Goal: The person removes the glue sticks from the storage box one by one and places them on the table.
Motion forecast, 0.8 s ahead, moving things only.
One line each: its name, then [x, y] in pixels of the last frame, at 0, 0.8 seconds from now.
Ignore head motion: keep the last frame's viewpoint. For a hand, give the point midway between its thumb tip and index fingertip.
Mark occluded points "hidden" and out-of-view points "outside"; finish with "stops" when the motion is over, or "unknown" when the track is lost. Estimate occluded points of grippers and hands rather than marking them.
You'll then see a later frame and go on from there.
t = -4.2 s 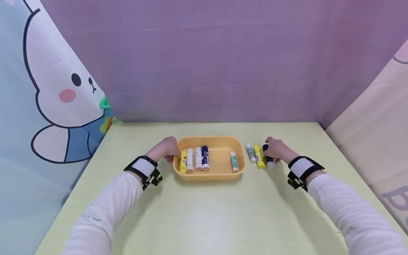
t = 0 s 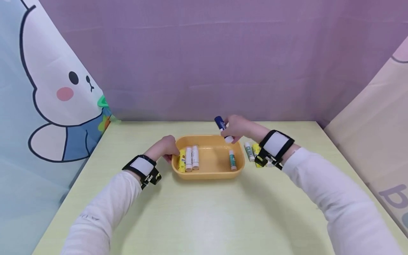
dark blue glue stick: [224, 130] [273, 119]
right hand: [222, 131] [271, 121]

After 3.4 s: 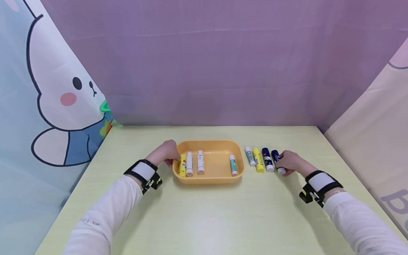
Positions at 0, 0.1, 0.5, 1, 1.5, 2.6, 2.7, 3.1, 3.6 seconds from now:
right hand: [278, 164] [278, 164] [278, 164] [277, 165] [277, 164] [278, 157] [277, 155] [270, 134] [248, 117]

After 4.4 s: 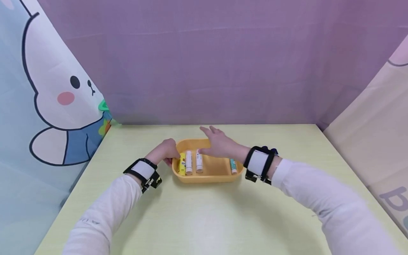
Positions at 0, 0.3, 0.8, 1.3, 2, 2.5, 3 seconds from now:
white glue stick: [200, 161] [200, 161] [200, 161] [202, 164] [202, 160] [210, 149] [239, 126]
right hand: [198, 139] [193, 146] [192, 155] [201, 166] [205, 168] [211, 153] [238, 129]

